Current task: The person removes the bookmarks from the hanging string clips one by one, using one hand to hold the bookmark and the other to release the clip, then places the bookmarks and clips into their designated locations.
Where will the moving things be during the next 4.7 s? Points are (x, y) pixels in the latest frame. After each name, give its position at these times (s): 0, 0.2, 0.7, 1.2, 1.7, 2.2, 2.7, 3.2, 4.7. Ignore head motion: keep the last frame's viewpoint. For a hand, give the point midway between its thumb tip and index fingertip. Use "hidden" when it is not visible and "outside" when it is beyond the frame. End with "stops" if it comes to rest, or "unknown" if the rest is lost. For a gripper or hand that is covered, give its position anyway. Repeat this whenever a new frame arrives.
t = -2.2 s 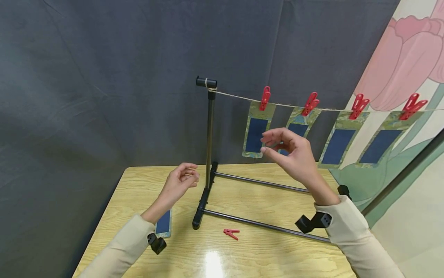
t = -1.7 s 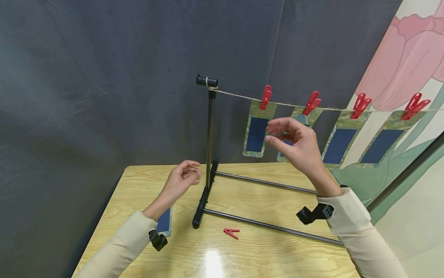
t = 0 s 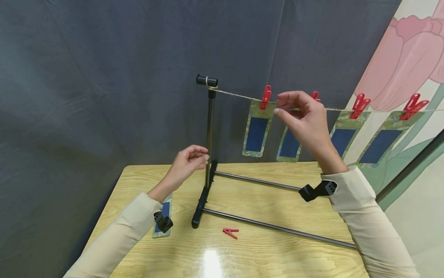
blue bookmark with green patterned border: (257, 130) (257, 130) (257, 130) (257, 130) (257, 130) (257, 130) (257, 130) (257, 130) (249, 134)
left hand: (213, 154) (214, 155) (218, 154) (221, 154) (222, 153) (225, 153) (227, 152) (229, 152) (236, 154)
right hand: (282, 105) (283, 101) (280, 94) (276, 93) (274, 91) stops

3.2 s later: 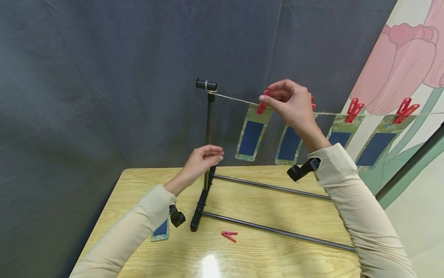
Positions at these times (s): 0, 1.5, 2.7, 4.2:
blue bookmark with green patterned border: (252, 134) (247, 136) (244, 137) (239, 138)

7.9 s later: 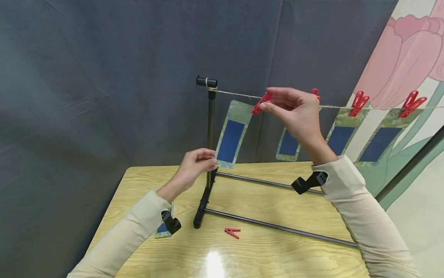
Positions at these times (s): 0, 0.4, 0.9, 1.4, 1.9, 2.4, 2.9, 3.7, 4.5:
blue bookmark with green patterned border: (232, 135) (230, 136) (227, 137) (223, 139) (219, 143) (216, 144) (210, 146) (205, 151) (196, 158)
red clothespin: (261, 104) (263, 105) (263, 110) (263, 116) (263, 122) (261, 128) (259, 135) (260, 144) (257, 157)
left hand: (221, 158) (220, 159) (217, 160) (214, 163) (210, 166) (207, 168) (203, 170) (198, 174) (190, 181)
right hand: (270, 98) (272, 102) (273, 107) (274, 113) (275, 120) (273, 127) (272, 134) (273, 145) (269, 158)

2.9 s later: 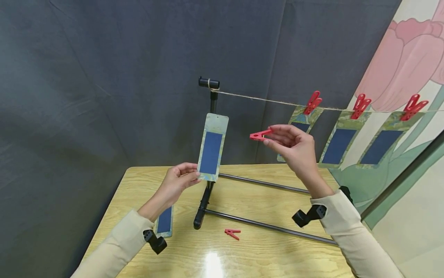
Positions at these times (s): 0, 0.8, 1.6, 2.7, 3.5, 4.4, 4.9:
blue bookmark with green patterned border: (212, 148) (206, 152) (197, 159) (192, 172) (186, 176) (182, 181) (180, 184)
red clothespin: (261, 136) (262, 146) (259, 159) (259, 176) (254, 185) (251, 192) (250, 194)
left hand: (204, 171) (199, 175) (191, 182) (186, 194) (182, 198) (178, 204) (177, 206)
right hand: (274, 135) (275, 147) (271, 159) (272, 176) (266, 185) (262, 194) (261, 195)

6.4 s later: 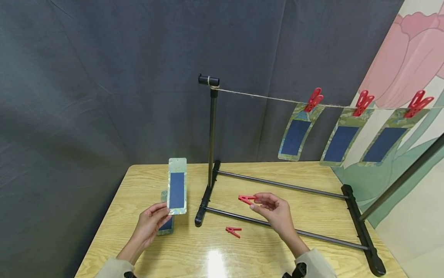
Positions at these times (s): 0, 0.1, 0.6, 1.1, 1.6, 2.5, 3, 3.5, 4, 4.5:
blue bookmark with green patterned border: (177, 186) (177, 187) (176, 189) (174, 189) (173, 191) (170, 193) (170, 195) (169, 196) (168, 198) (167, 201)
red clothespin: (248, 199) (248, 200) (246, 203) (246, 204) (245, 206) (243, 211) (242, 214) (242, 215) (240, 218) (238, 221)
left hand: (174, 207) (174, 207) (173, 209) (172, 210) (170, 210) (167, 212) (166, 213) (166, 214) (165, 216) (163, 219)
right hand: (258, 200) (258, 201) (256, 204) (255, 205) (254, 208) (253, 213) (251, 215) (250, 217) (249, 219) (248, 222)

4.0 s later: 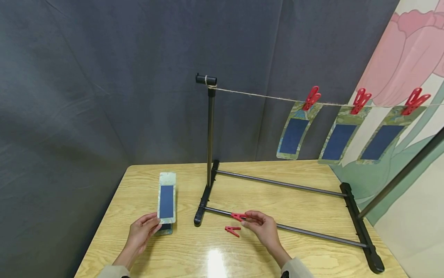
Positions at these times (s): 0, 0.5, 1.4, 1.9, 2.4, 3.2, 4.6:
blue bookmark with green patterned border: (166, 198) (165, 201) (166, 205) (165, 209) stops
red clothespin: (239, 217) (238, 221) (237, 226) (236, 228) stops
left hand: (164, 216) (162, 219) (162, 223) (162, 225) (163, 227) (162, 229) (164, 223)
right hand: (248, 218) (247, 221) (246, 227) (245, 229) (244, 230) (244, 231) (250, 221)

